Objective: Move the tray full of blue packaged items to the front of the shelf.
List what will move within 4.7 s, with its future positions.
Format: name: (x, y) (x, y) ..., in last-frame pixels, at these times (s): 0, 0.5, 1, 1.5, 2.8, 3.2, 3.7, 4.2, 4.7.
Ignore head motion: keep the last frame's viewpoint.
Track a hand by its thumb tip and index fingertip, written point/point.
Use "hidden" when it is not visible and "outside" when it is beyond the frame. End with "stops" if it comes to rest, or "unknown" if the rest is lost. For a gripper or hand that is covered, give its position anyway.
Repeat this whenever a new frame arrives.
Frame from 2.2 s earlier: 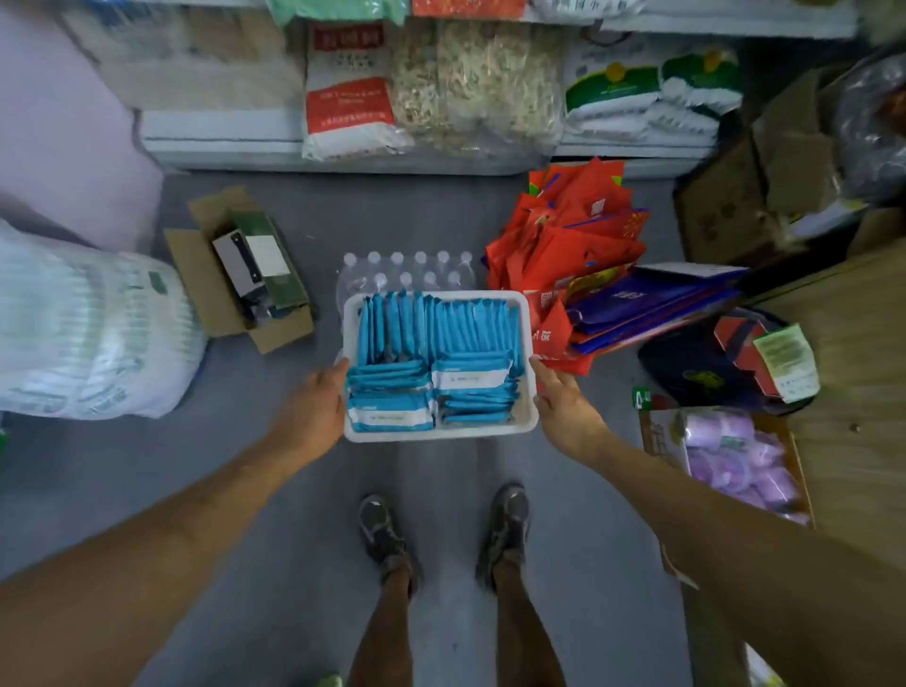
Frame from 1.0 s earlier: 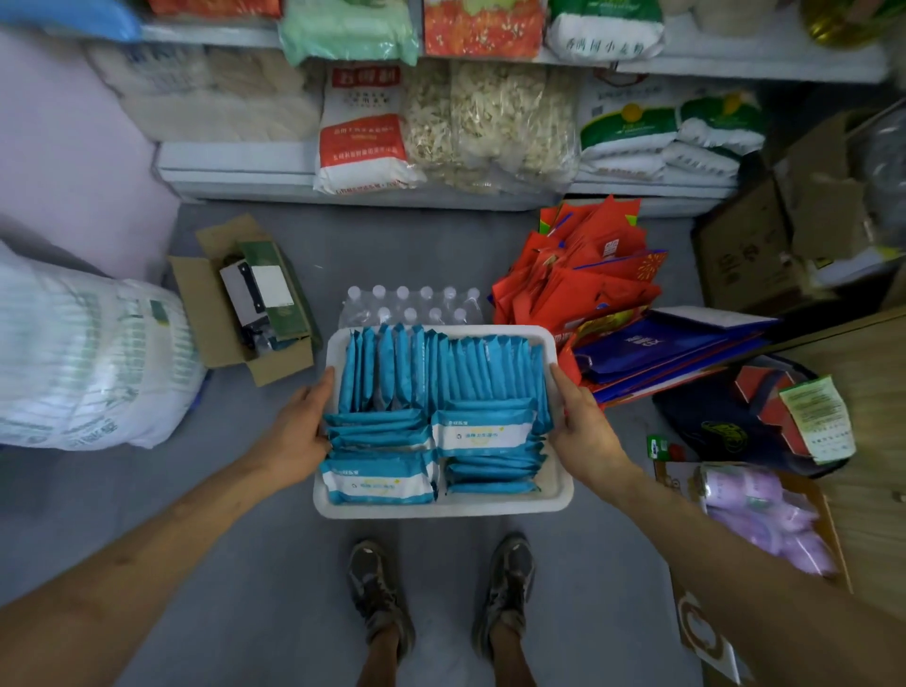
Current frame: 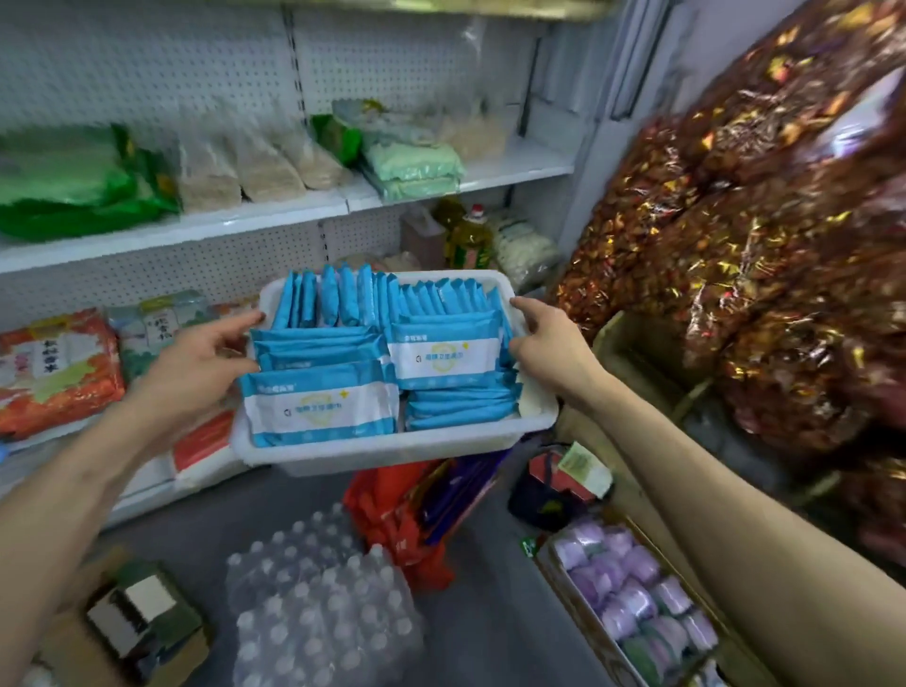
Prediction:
white plastic tray of blue packets: (392, 368) (664, 426) outside hidden hidden hidden hidden hidden hidden
left hand: (257, 372)/(272, 311) (531, 366)/(570, 314) outside outside unknown
right hand: (519, 347)/(516, 295) (900, 498)/outside outside unknown

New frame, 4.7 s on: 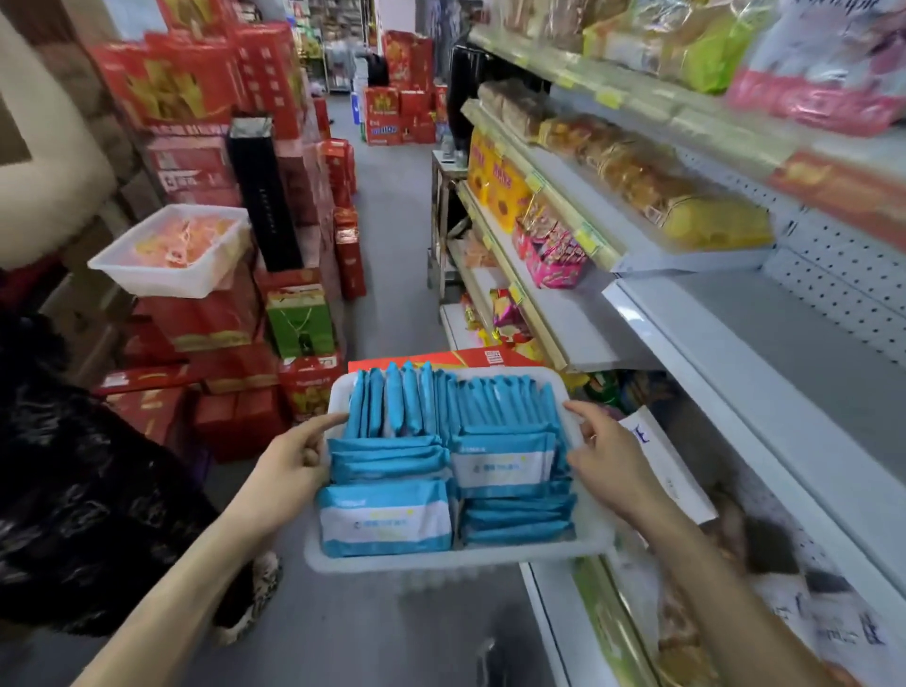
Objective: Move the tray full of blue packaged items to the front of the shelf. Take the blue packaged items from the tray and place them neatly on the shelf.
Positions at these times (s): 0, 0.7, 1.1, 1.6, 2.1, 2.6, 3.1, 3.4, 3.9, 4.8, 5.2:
white plastic tray of blue packets: (456, 467) (434, 395) (445, 410) stops
blue and white wipes packet: (503, 465) (503, 465) (503, 465) (503, 465) (503, 465) (472, 374) (503, 370) (553, 360) (798, 406) outside outside
blue and white wipes packet: (385, 518) (385, 518) (385, 518) (385, 518) (385, 518) (426, 385) (437, 388) (493, 322) (742, 349) (886, 396) (859, 367)
left hand: (318, 475)/(355, 417) (347, 379)/(356, 330) (372, 379)/(377, 343) (361, 394)/(362, 350) (358, 388)/(365, 358) (394, 407)/(416, 393) (404, 397)/(429, 400) (448, 340)/(483, 328) (649, 346)/(698, 343) (819, 370)/(891, 397) (801, 348)/(869, 373)
right hand: (565, 453)/(563, 402) (513, 343)/(508, 312) (514, 356)/(512, 327) (519, 358)/(510, 336) (487, 372)/(481, 355) (507, 378)/(476, 380) (539, 371)/(502, 366) (584, 366)/(551, 347) (811, 413)/(803, 395) outside outside

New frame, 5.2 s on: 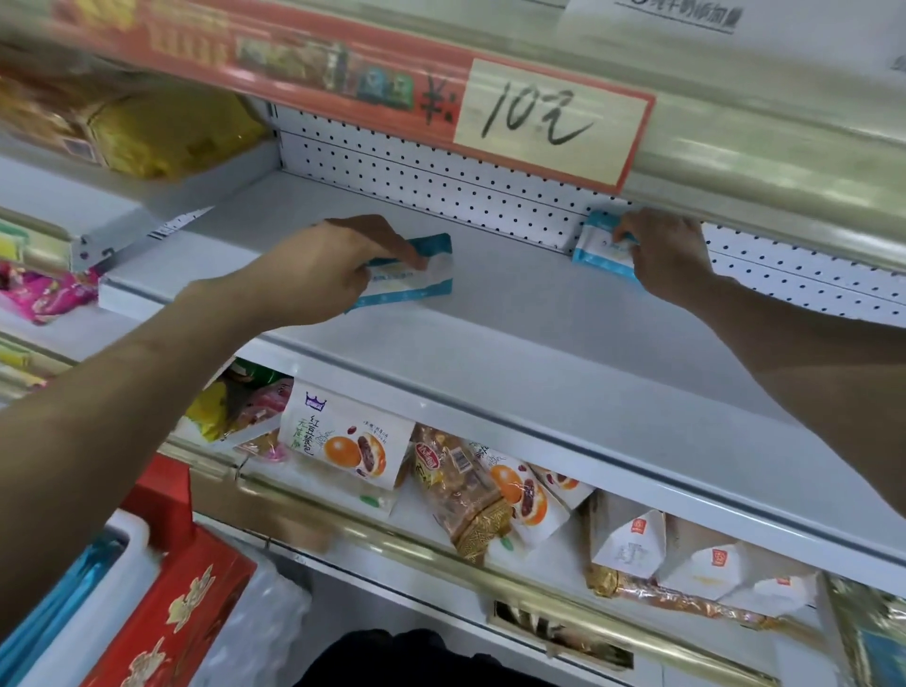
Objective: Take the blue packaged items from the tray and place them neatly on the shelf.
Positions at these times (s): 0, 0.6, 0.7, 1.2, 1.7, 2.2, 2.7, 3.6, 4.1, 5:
blue and white wipes packet: (613, 248) (616, 246) (617, 243) (611, 248) (618, 249) (631, 250) stops
blue and white wipes packet: (403, 273) (418, 262) (417, 262) (427, 263) (459, 251) (527, 237) (543, 230) stops
left hand: (355, 263)/(419, 256) (370, 253)/(433, 246) (370, 252)/(431, 244) (385, 251)/(444, 248) (424, 233)/(481, 242) (501, 213)/(541, 232) (511, 223)/(551, 230) (293, 339)/(316, 290) outside outside
right hand: (641, 253)/(623, 241) (654, 256)/(624, 240) (656, 250)/(637, 237) (642, 262)/(621, 239) (660, 273)/(637, 245) (646, 318)/(627, 290) (667, 366)/(652, 341) (480, 329)/(465, 313) (124, 576)/(98, 568) outside

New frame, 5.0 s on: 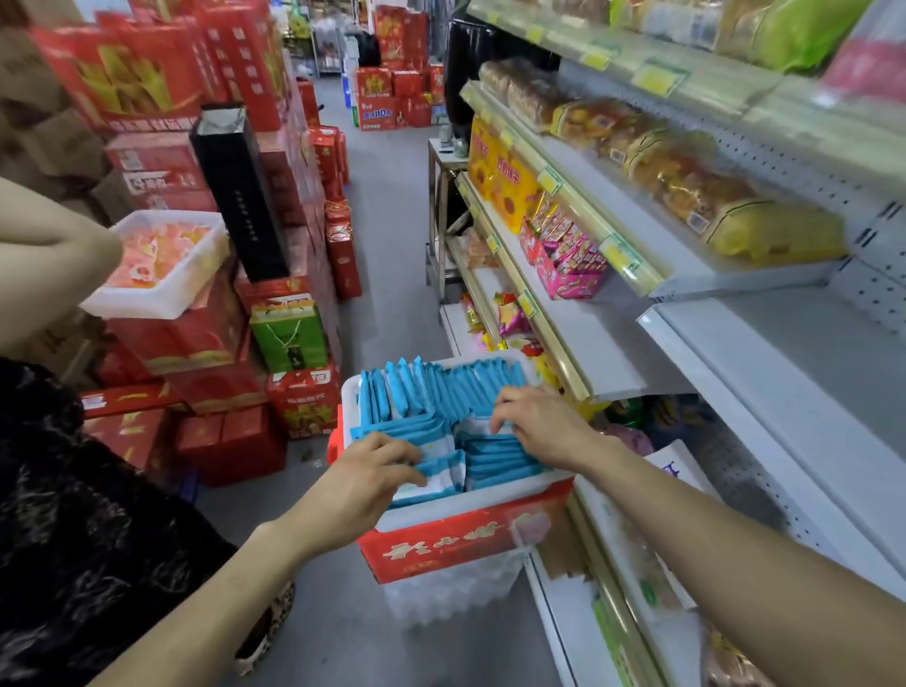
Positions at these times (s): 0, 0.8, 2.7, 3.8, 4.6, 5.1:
blue and white wipes packet: (488, 424) (668, 401) outside outside hidden hidden
blue and white wipes packet: (422, 477) (500, 382) (819, 495) outside outside outside
left hand: (400, 481)/(423, 483) (470, 398)/(514, 393) (809, 490)/(860, 514) outside (813, 485)/(853, 479) (779, 508)/(792, 499)
right hand: (520, 419)/(492, 431) (712, 414)/(675, 394) outside outside outside outside

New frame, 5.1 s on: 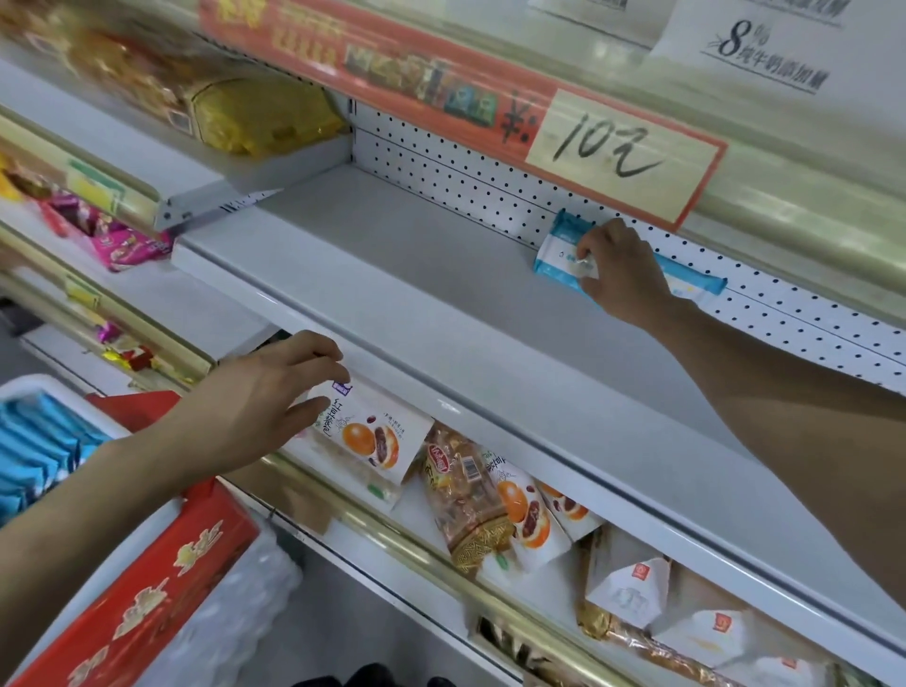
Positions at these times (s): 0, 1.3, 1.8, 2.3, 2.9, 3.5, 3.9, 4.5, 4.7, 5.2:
blue and white wipes packet: hidden hidden outside outside outside (150, 358) (482, 300) (591, 286) (585, 274) (591, 268)
blue and white wipes packet: hidden hidden hidden hidden outside outside (270, 313) (449, 360) (431, 360) (462, 344)
left hand: (327, 402)/(346, 381) (146, 428)/(166, 397) outside outside outside outside (229, 316)/(290, 298) (392, 336)/(438, 343) (375, 345)/(423, 351) (406, 337)/(459, 338)
right hand: (586, 286)/(589, 261) (232, 354)/(205, 325) outside outside outside (245, 351)/(189, 344) (518, 300)/(481, 290) (617, 291)/(583, 273) (614, 280)/(581, 265) (598, 292)/(588, 255)

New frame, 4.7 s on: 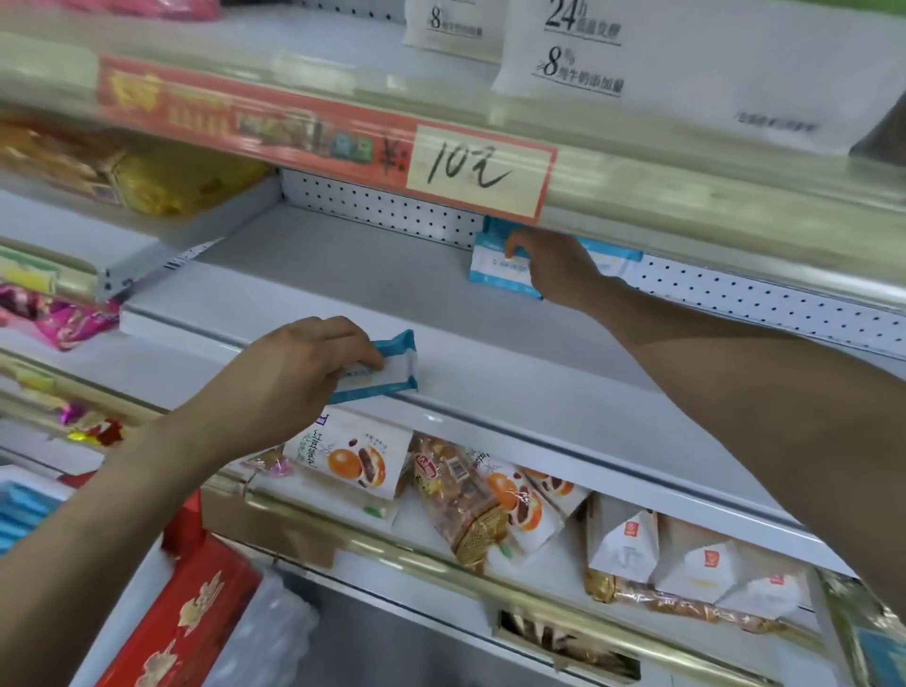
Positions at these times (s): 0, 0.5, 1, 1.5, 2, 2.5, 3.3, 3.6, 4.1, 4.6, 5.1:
blue and white wipes packet: (369, 370) (395, 350) (412, 353) (449, 301) (499, 265) (518, 267) (497, 267) hidden hidden hidden hidden
left hand: (326, 368)/(373, 364) (354, 355)/(403, 346) (375, 357)/(421, 350) (425, 285)/(457, 291) (482, 251)/(505, 256) (496, 256)/(517, 256) (175, 412)/(191, 390) outside outside outside outside
right hand: (543, 266)/(511, 257) (532, 279)/(516, 248) (532, 280)/(523, 257) (578, 329)/(567, 289) (655, 405)/(639, 362) (656, 412)/(643, 370) (317, 423)/(297, 406) (104, 528)/(77, 520) outside outside outside

